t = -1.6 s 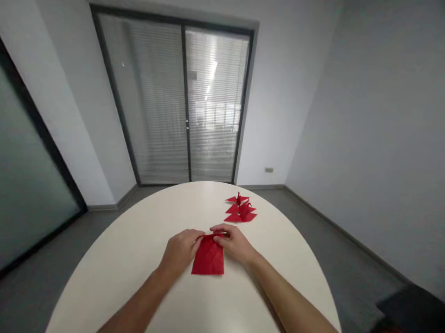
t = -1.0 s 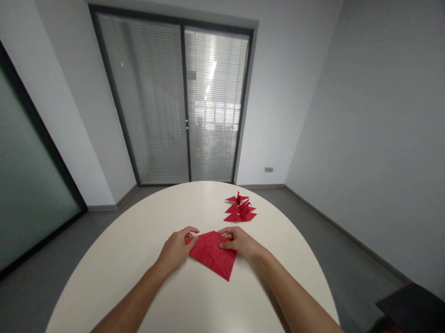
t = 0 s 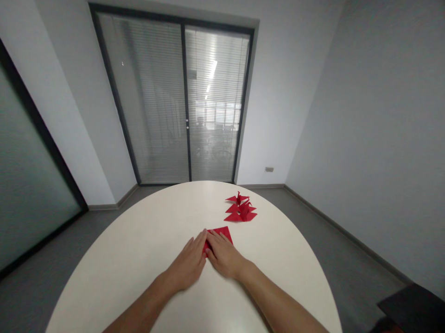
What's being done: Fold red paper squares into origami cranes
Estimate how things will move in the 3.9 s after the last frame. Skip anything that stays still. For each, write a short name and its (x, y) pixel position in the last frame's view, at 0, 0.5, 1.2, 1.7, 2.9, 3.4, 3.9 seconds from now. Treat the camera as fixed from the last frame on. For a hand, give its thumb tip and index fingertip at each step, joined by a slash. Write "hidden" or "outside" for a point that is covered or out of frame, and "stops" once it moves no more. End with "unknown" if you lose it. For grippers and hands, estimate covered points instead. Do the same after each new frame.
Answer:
left hand: (202, 252)/(209, 234) (209, 256)/(210, 239) (211, 255)/(212, 239) (207, 249)/(203, 233) (202, 257)/(209, 235) (206, 256)/(207, 236) (203, 252)/(208, 239)
right hand: (208, 251)/(202, 233) (217, 246)/(219, 231) (222, 238)/(223, 216) (224, 242)/(213, 232) (202, 253)/(204, 235) (207, 261)/(211, 241) (212, 257)/(205, 242)

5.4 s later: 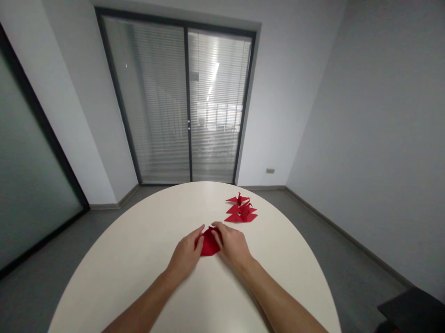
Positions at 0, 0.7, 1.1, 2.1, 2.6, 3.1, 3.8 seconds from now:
red origami paper sheet: (209, 242) (201, 249) (201, 246) (207, 245) (210, 241) stops
left hand: (202, 236)/(206, 226) (193, 232)/(201, 227) (191, 223)/(194, 220) (202, 250)/(207, 235) (199, 245)/(208, 236) (206, 254)/(211, 240) (202, 254)/(207, 248)
right hand: (215, 232)/(211, 228) (212, 249)/(201, 233) (199, 262)/(197, 238) (210, 247)/(211, 229) (214, 258)/(212, 233) unknown

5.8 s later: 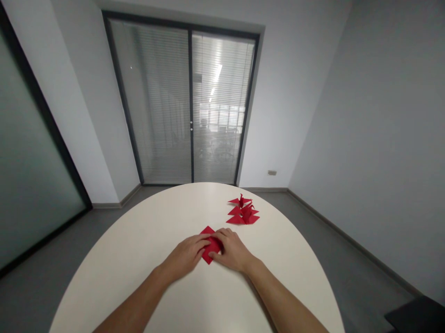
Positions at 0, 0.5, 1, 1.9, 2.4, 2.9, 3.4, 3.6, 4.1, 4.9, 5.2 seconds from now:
left hand: (203, 249)/(213, 245) (206, 256)/(214, 246) (206, 261)/(212, 247) (201, 262)/(208, 250) (201, 245)/(206, 242) (202, 245)/(207, 236) (201, 243)/(206, 244) (204, 246)/(209, 244) (207, 251)/(206, 236) (208, 249)/(205, 236) (209, 250)/(209, 236)
right hand: (211, 255)/(210, 239) (213, 253)/(209, 237) (215, 251)/(207, 251) (216, 253)/(212, 256) (215, 251)/(213, 251) (220, 249)/(210, 246) (216, 250)/(208, 251) (214, 253)/(209, 253) unknown

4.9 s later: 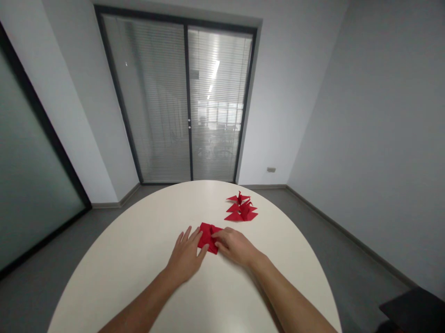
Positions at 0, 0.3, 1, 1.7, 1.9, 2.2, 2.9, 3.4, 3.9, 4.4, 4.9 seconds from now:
red origami paper sheet: (209, 238) (211, 244) (213, 244) (212, 246) (211, 246) (212, 247) (212, 252) stops
left hand: (206, 245)/(203, 232) (207, 246)/(207, 233) (209, 244)/(210, 230) (201, 248)/(207, 246) (200, 244)/(205, 243) (199, 240)/(203, 240) (201, 239)/(199, 242) (202, 234)/(202, 238) (203, 240)/(206, 237) (206, 239)/(208, 242) (206, 238)/(210, 239)
right hand: (219, 244)/(213, 241) (221, 243)/(212, 235) (220, 243)/(210, 229) (227, 245)/(216, 239) (226, 243)/(216, 238) (221, 237)/(218, 236) (216, 236)/(218, 237) (216, 236)/(216, 234) (213, 237)/(212, 226) (213, 232)/(212, 231) (216, 228)/(213, 228)

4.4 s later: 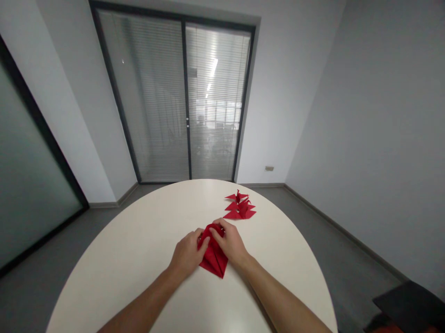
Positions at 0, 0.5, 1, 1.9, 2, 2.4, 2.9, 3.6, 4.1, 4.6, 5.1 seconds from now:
red origami paper sheet: (214, 252) (214, 250) (214, 252) (210, 248) (210, 248) (208, 252) (209, 250) (205, 248) (207, 243) stops
left hand: (205, 237)/(207, 240) (205, 236)/(209, 236) (204, 237)/(206, 241) (198, 240)/(199, 241) (198, 240)/(199, 238) (201, 234)/(203, 232) (199, 233)/(199, 234) (192, 229)/(190, 223) (203, 243)/(208, 231) (198, 241)/(202, 230) (204, 245)/(210, 232)
right hand: (212, 229)/(211, 229) (216, 225)/(213, 226) (213, 226)/(212, 224) (209, 254)/(213, 221) (210, 252)/(213, 223) (215, 243)/(211, 234) (216, 241)/(213, 230) (208, 246)/(208, 241) (210, 242)/(206, 236) (204, 255)/(204, 234) (203, 260)/(204, 233)

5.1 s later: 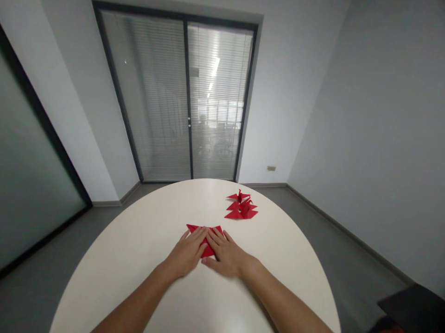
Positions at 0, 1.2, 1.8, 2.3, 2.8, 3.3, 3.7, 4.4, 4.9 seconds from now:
left hand: (204, 245)/(210, 232) (200, 251)/(205, 233) (196, 235)/(200, 236) (194, 229)/(196, 222) (195, 235)/(201, 224) (205, 254)/(210, 240) (206, 261)/(208, 244) (202, 245)/(207, 239) (200, 244)/(207, 246)
right hand: (202, 261)/(204, 233) (222, 242)/(220, 245) (219, 243)/(217, 239) (217, 232)/(216, 237) (218, 236)/(221, 243) (221, 239)/(222, 231) (219, 247)/(215, 248) (220, 242)/(215, 241) (218, 246)/(212, 246)

